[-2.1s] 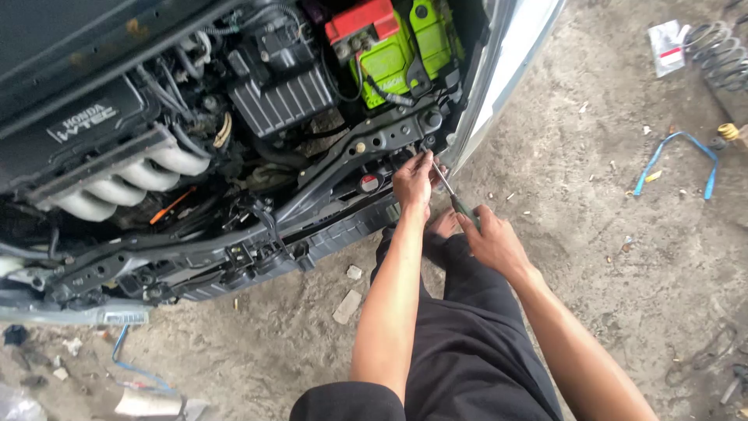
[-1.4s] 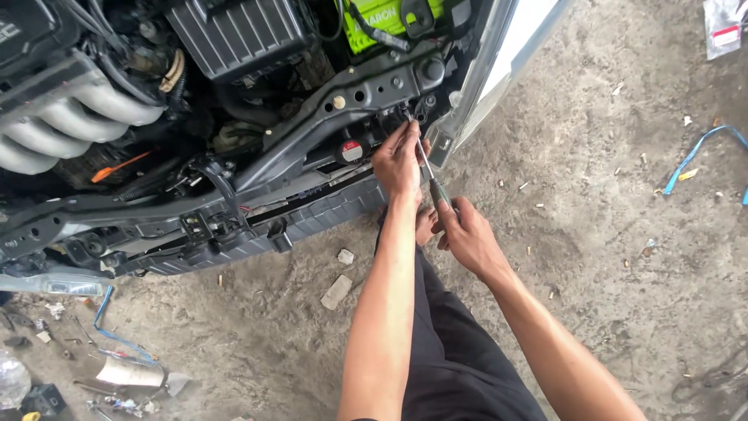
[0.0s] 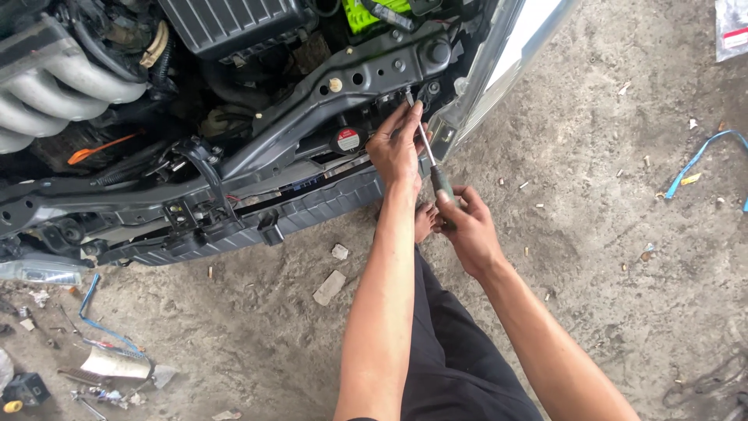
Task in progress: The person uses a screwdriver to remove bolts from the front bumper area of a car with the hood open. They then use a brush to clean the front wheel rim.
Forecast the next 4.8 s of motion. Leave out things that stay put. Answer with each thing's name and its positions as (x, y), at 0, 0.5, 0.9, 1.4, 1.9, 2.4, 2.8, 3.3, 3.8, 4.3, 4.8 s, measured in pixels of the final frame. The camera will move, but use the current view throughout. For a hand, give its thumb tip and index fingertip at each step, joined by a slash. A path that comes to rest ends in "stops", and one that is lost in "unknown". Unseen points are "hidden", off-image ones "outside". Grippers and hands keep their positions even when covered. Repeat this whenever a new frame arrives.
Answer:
green-handled screwdriver: (435, 167) (439, 166) (423, 174) (421, 169) (420, 168) (416, 172) (411, 173) (411, 173) (401, 185) (221, 252) (117, 270)
left hand: (423, 103)/(409, 101) (426, 100)/(410, 100) (410, 115)/(397, 115) (406, 110)/(396, 109) (407, 112)/(395, 109) (401, 115)/(391, 114) (399, 116)/(390, 116) (399, 118)/(388, 115) (375, 133)/(355, 129) (222, 222)/(198, 214) (183, 225)/(164, 222)
right hand: (442, 196)/(440, 193) (465, 182)/(440, 192) (431, 195)/(425, 200) (435, 186)/(422, 193) (432, 186)/(426, 195) (429, 189)/(415, 197) (420, 197)/(418, 196) (417, 199)/(416, 201) (410, 218)/(426, 198) (244, 271)/(244, 246) (137, 287)/(122, 269)

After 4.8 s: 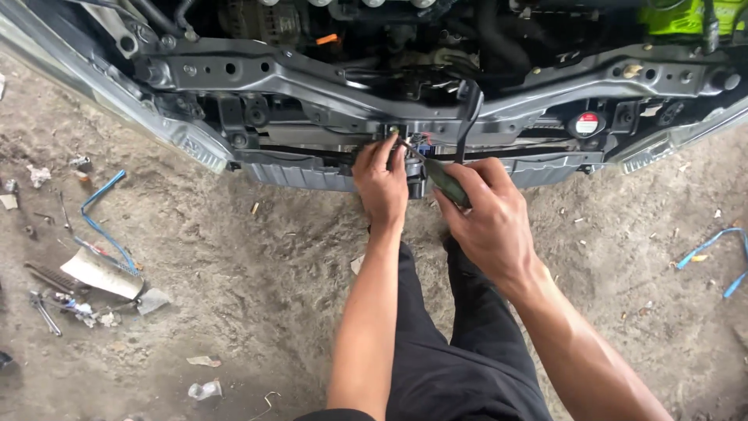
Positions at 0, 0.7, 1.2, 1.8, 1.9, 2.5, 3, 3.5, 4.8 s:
green-handled screwdriver: (430, 166) (414, 153) (407, 130) hidden hidden hidden hidden hidden (121, 93)
left hand: (402, 147)/(395, 137) (402, 141)/(396, 133) (396, 136)/(394, 128) (397, 134)/(397, 127) (395, 136)/(395, 126) (397, 148)/(384, 131) (403, 134)/(401, 131) (402, 136)/(401, 130) (202, 86)/(160, 51)
right hand: (439, 190)/(447, 167) (416, 178)/(430, 158) (416, 127)/(440, 122) (405, 132)/(443, 144) (389, 121)/(437, 150) (393, 101)/(445, 140) (430, 105)/(453, 157) (404, 107)/(444, 123) (112, 117)/(146, 91)

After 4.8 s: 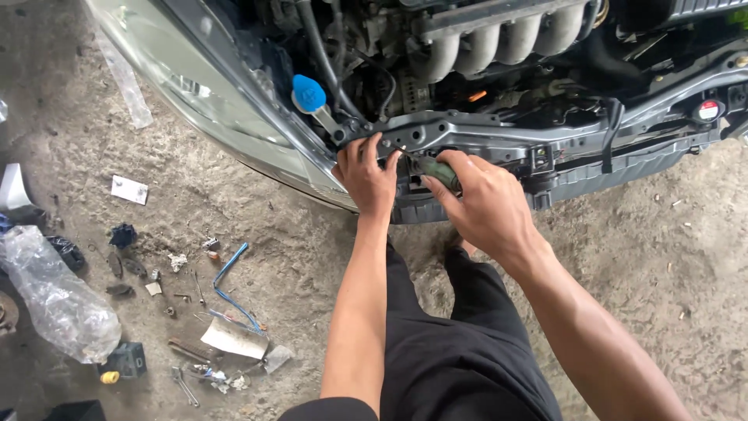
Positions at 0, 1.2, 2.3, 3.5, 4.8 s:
green-handled screwdriver: (428, 165) (387, 116) (382, 121) (397, 110) hidden
left hand: (399, 154)/(378, 136) (387, 149)/(387, 145) (369, 136)/(368, 128) (385, 126)/(382, 118) (380, 138)/(376, 128)
right hand: (429, 182)/(440, 160) (371, 114)/(404, 122) (370, 124)/(393, 123) (376, 105)/(411, 109) (369, 100)/(409, 90)

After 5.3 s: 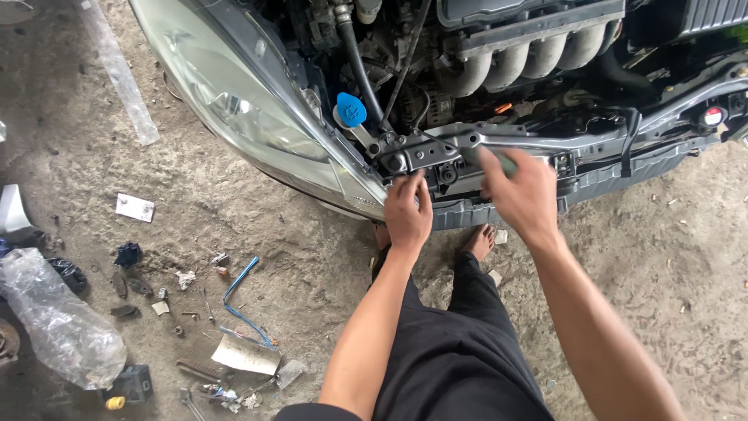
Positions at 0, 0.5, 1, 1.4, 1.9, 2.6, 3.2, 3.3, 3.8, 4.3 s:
green-handled screwdriver: (466, 153) (449, 232) (440, 227) (436, 226) (430, 226) (435, 228) (431, 224) (439, 224) (447, 221) (448, 222)
left hand: (422, 183)/(423, 173) (434, 185)/(439, 184) (423, 182)/(430, 183) (422, 181)/(427, 185) (425, 186)/(423, 189) (426, 185)/(421, 188) (427, 184)/(424, 185) (433, 187)/(431, 186) (436, 183)/(433, 181) (438, 180)/(429, 179)
right hand: (474, 153)/(479, 167) (457, 254)/(458, 249) (443, 249)/(443, 246) (437, 245)/(438, 243) (433, 243)/(433, 245) (449, 234)/(436, 242) (438, 237)/(430, 240) (442, 238)/(436, 240) (450, 233)/(444, 237) (466, 229)/(448, 235)

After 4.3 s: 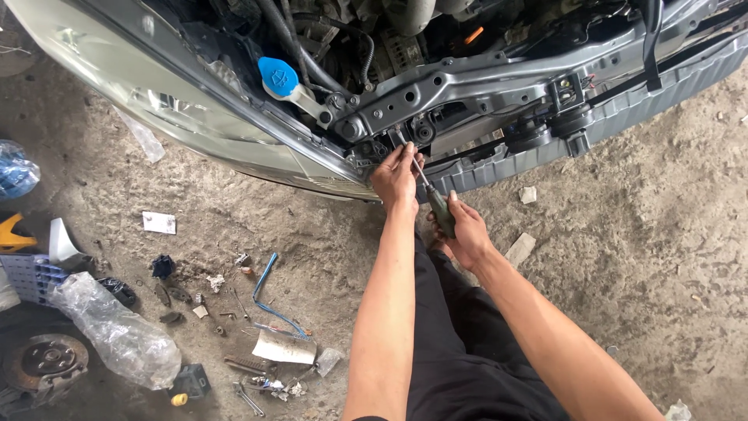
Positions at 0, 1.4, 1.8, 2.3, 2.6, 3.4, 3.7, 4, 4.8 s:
green-handled screwdriver: (430, 189) (454, 176) (455, 178) (457, 178) (442, 187) (392, 174) hidden hidden hidden
left hand: (413, 143)/(406, 144) (435, 130)/(427, 132) (435, 129)/(425, 133) (433, 131)/(422, 133) (404, 151)/(400, 152) (376, 180)/(370, 174) (364, 160)/(350, 149) (358, 165)/(357, 174) (376, 163)/(373, 155)
right hand: (451, 194)/(433, 205) (469, 186)/(461, 198) (475, 182)/(460, 193) (482, 185)/(465, 189) (452, 208)/(462, 188) (400, 184)/(396, 169) (338, 160)/(362, 142) (341, 162)/(333, 142) (336, 160)/(347, 132)

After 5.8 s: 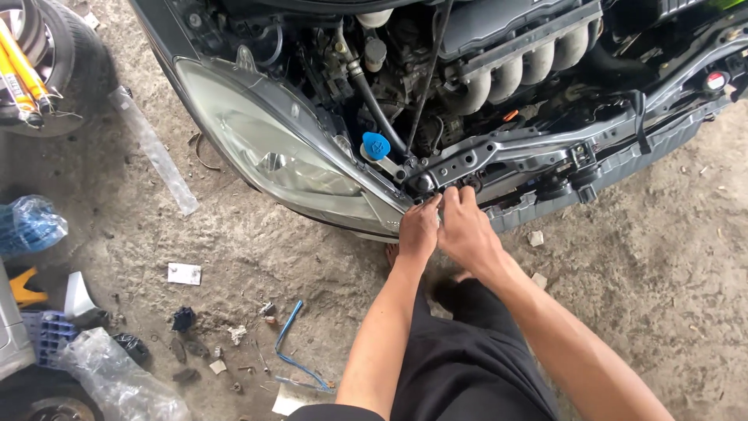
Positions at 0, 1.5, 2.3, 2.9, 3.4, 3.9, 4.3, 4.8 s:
green-handled screwdriver: hidden (467, 144) (456, 103) hidden hidden hidden hidden hidden
left hand: (435, 209)/(440, 193) (438, 161)/(428, 152) (441, 150)/(437, 138) (428, 155)/(428, 145) (429, 157)/(425, 148) (428, 160)/(426, 152) (430, 164)/(427, 157) (422, 170)/(422, 156)
right hand: (441, 225)/(449, 207) (462, 144)/(470, 138) (455, 122)/(468, 113) (433, 121)/(449, 117) (425, 133)/(436, 120) (424, 130)/(434, 118) (424, 135)/(432, 127) (422, 140)/(446, 124)

